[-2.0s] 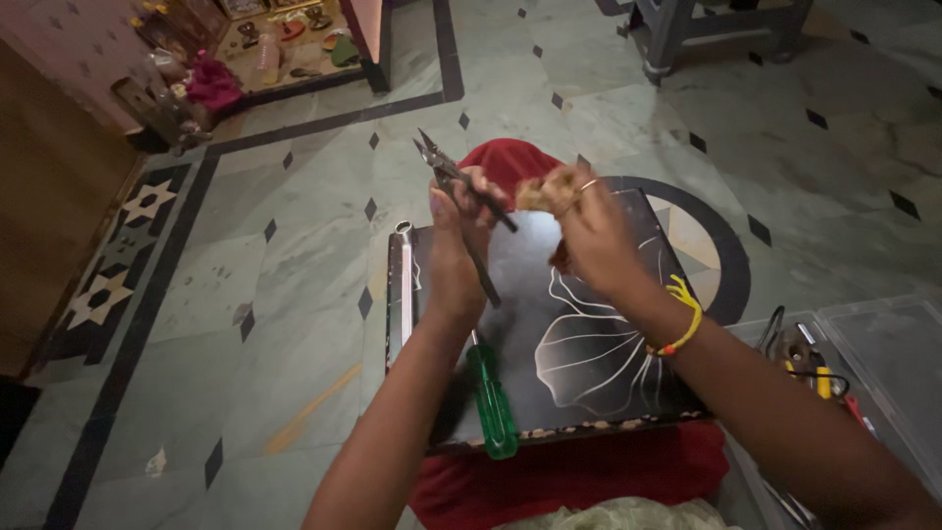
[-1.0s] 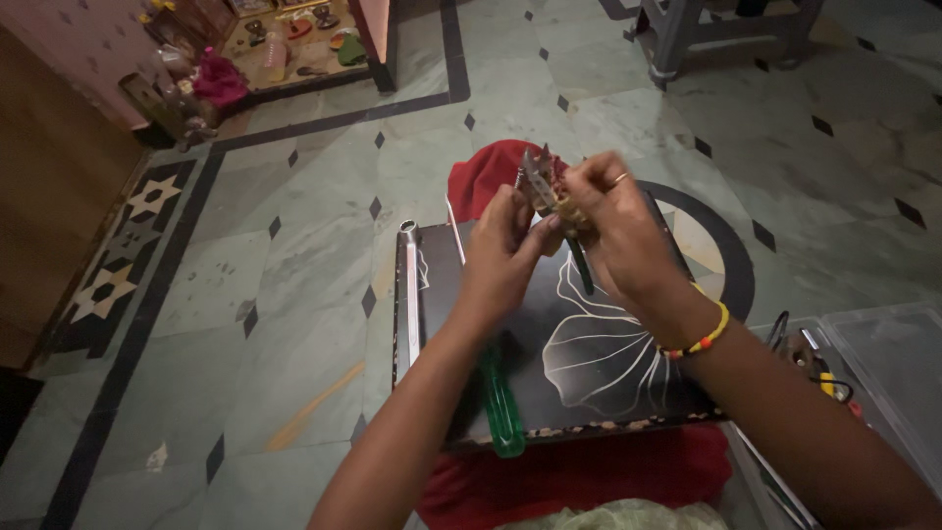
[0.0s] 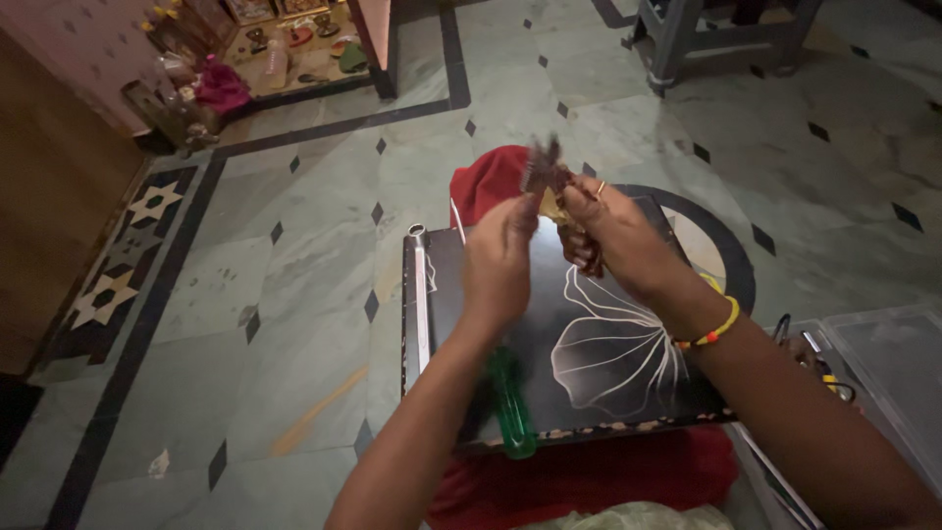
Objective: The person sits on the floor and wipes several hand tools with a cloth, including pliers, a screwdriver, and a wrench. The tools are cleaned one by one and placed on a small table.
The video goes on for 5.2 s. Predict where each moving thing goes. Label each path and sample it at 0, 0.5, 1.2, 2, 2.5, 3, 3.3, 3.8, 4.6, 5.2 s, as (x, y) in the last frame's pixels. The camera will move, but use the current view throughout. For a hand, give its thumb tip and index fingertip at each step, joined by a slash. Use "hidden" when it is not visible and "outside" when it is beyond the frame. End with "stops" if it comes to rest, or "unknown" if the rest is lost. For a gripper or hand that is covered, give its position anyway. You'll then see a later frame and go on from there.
dark-handled cutting pliers: (542, 177) (447, 172) (491, 172) (497, 173) (471, 168) (500, 179) (546, 192) (552, 193) (460, 178) (500, 175)
yellow cloth with red pattern: (571, 228) (560, 248) (556, 245) (579, 184) (592, 191) (620, 148) (582, 192) (561, 236) (555, 280) (607, 201)
left hand: (523, 201)/(532, 211) (424, 188)/(462, 212) (470, 192)/(493, 226) (506, 199)/(516, 220) (521, 206)/(508, 203) (501, 194)/(510, 228) (530, 211)/(542, 253) (540, 220)/(550, 245) (444, 200)/(478, 226) (497, 192)/(527, 184)
right hand: (572, 190)/(559, 208) (549, 222)/(552, 248) (560, 205)/(539, 238) (587, 185)/(593, 160) (637, 149)/(633, 140) (636, 176)/(670, 119) (612, 174)/(591, 171) (565, 208)/(542, 197) (550, 211)/(540, 223) (637, 155)/(637, 153)

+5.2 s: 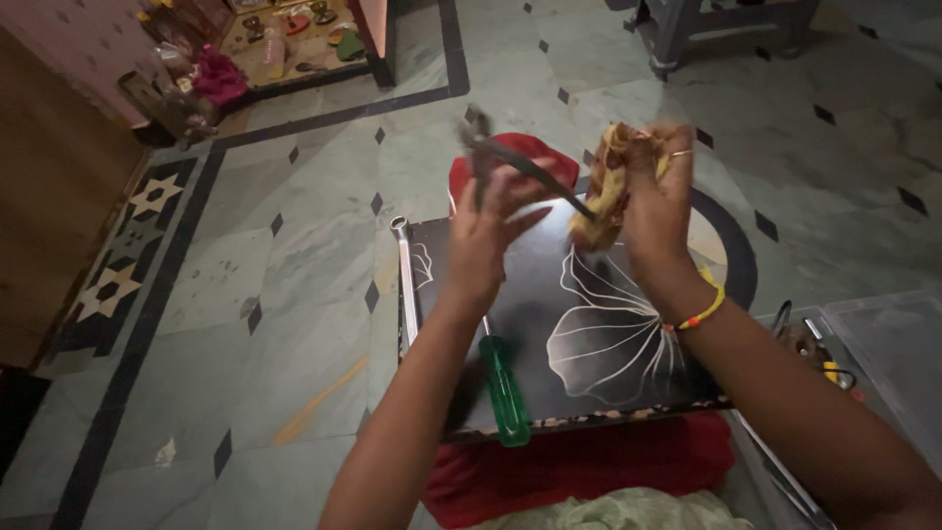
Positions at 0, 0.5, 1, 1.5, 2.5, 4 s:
dark-handled cutting pliers: (497, 159) (570, 211) (584, 215) (566, 196) hidden hidden
yellow cloth with red pattern: (608, 184) (599, 176) (621, 166) (629, 168) (537, 212) (500, 205)
left hand: (494, 176)/(525, 168) (586, 239)/(589, 222) (586, 245)/(587, 233) (575, 221)/(572, 199) (549, 233)/(540, 217) (570, 173)/(555, 123)
right hand: (639, 136)/(639, 134) (588, 171)/(612, 166) (617, 161)/(632, 160) (668, 133)/(680, 137) (450, 288)/(428, 298) (544, 156)/(549, 139)

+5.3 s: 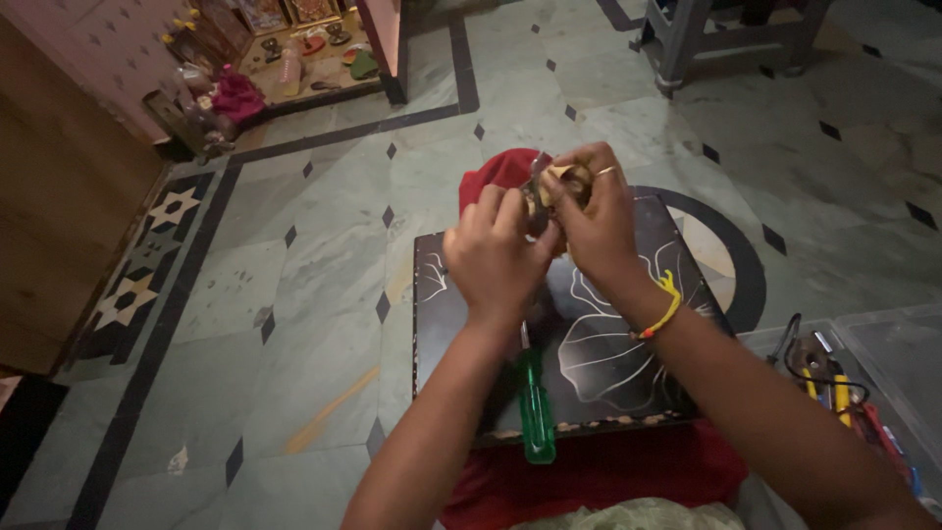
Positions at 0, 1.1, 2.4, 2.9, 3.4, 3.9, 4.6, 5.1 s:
dark-handled cutting pliers: (537, 188) (546, 205) (554, 162) (487, 150) (478, 152) (513, 159) (532, 169) (549, 173)
yellow cloth with red pattern: (562, 188) (558, 178) (571, 192) (547, 217) (549, 218) (549, 207) (563, 222) (562, 207)
left hand: (556, 221)/(526, 209) (559, 224)/(532, 217) (539, 194)/(536, 211) (474, 181)/(492, 204) (461, 183)/(490, 200) (499, 190)/(508, 193) (530, 186)/(533, 189) (524, 186)/(521, 206)
right hand: (547, 177)/(561, 167) (567, 177)/(553, 154) (581, 158)/(562, 154) (543, 177)/(534, 188) (543, 184)/(536, 190) (565, 156)/(553, 170) (560, 173)/(551, 180) (582, 149)/(576, 154)

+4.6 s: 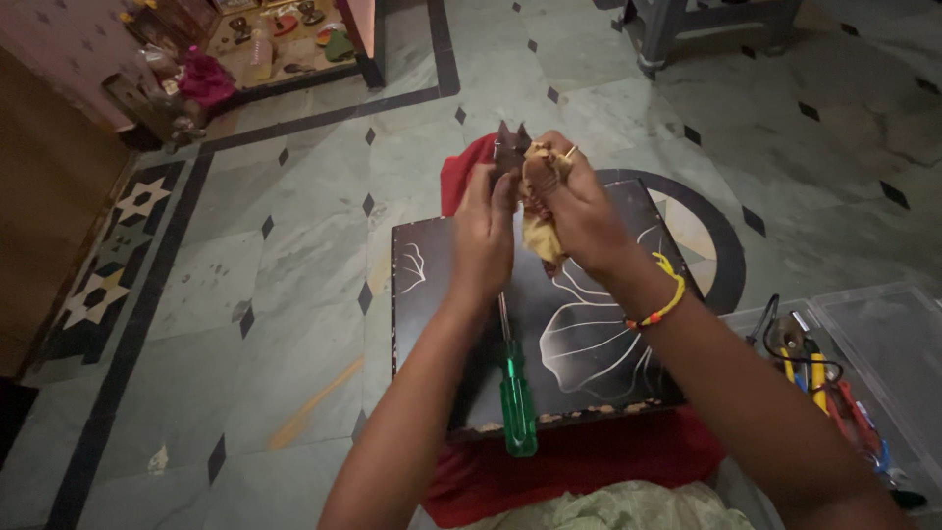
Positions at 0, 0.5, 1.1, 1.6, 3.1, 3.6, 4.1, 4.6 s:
dark-handled cutting pliers: (509, 155) (527, 158) (517, 152) (521, 157) (508, 137) (410, 147) (411, 156) (467, 154)
yellow cloth with red pattern: (542, 209) (541, 194) (536, 215) (553, 175) (522, 184) (495, 195) (513, 198) (563, 141)
left hand: (507, 172)/(511, 176) (501, 172)/(500, 193) (497, 172)/(498, 192) (495, 175)/(498, 183) (490, 179)/(491, 178) (408, 173)/(437, 184) (408, 177)/(442, 192) (447, 173)/(461, 170)
right hand: (538, 158)/(529, 165) (560, 133)/(554, 138) (533, 158)/(516, 161) (572, 128)/(569, 123) (526, 163)/(504, 145) (501, 178)/(482, 190) (515, 170)/(512, 207) (585, 123)/(558, 120)

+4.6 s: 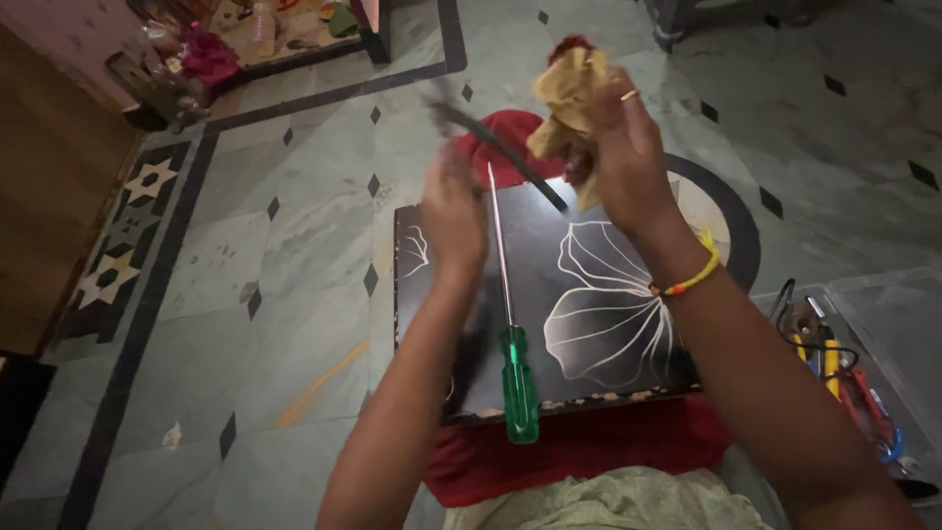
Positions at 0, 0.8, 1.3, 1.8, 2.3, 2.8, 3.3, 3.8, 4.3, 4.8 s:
dark-handled cutting pliers: (471, 130) (559, 184) (552, 166) (557, 184) (558, 197) (551, 215) (554, 211) (554, 195) (552, 192) (552, 185)
yellow cloth with red pattern: (571, 115) (539, 127) (554, 120) (547, 127) (546, 134) (567, 162) (566, 166) (584, 151) (577, 152) (573, 142)
left hand: (451, 150)/(465, 147) (526, 168)/(521, 178) (534, 170)/(527, 178) (530, 177)/(525, 184) (533, 181)/(527, 176) (539, 193)/(525, 193) (537, 186)/(532, 172) (542, 179)/(516, 192) stops
right hand: (593, 94)/(566, 92) (563, 120)/(559, 102) (567, 111)/(568, 104) (546, 136)/(545, 115) (533, 153)/(554, 137) (585, 170)/(581, 131) (573, 170)/(556, 157) (585, 134)/(580, 130) (577, 138)/(580, 128) (568, 129)/(578, 112)

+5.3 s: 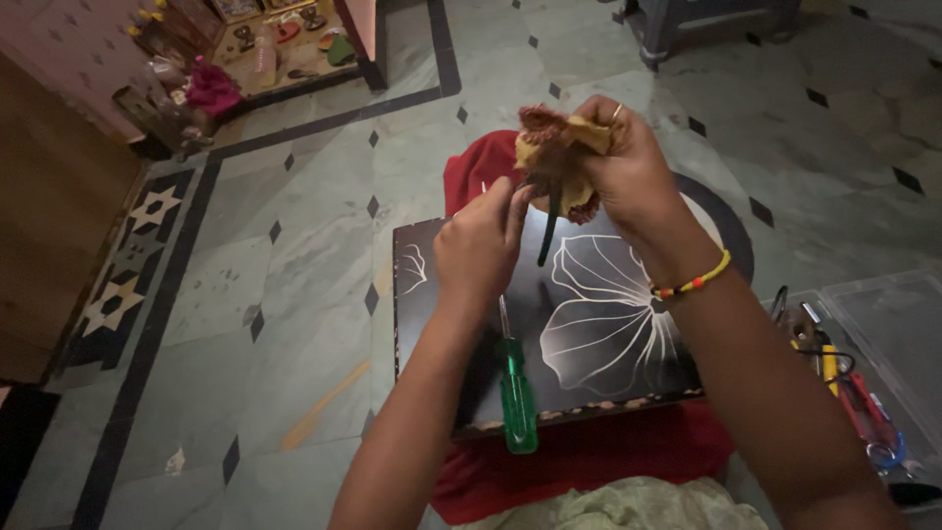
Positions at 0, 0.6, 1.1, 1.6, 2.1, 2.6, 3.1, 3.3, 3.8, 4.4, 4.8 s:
dark-handled cutting pliers: (548, 194) (536, 192) (531, 171) (540, 174) (536, 179) (536, 189) (490, 149) (510, 158) (475, 150) (440, 146) (461, 143)
yellow cloth with red pattern: (559, 159) (550, 152) (557, 149) (571, 137) (561, 140) (560, 149) (542, 187) (552, 157) (555, 179) (522, 192) (541, 181)
left hand: (528, 191)/(507, 205) (508, 178)/(500, 193) (517, 181)/(502, 199) (523, 187)/(506, 205) (521, 186)/(511, 195) (524, 189)/(517, 186) (469, 165)/(476, 187) (488, 173)/(493, 187) (487, 173)/(475, 165) (496, 177)/(465, 152) (519, 201)/(483, 178)
right hand: (559, 151)/(568, 134) (536, 160)/(537, 139) (558, 130)/(544, 122) (565, 121)/(556, 115) (554, 128)/(549, 116) (550, 136)/(545, 126) (534, 174)/(545, 138) (556, 145)/(560, 126) (559, 149)/(563, 128) (541, 169)/(555, 140) (544, 173)/(539, 136)

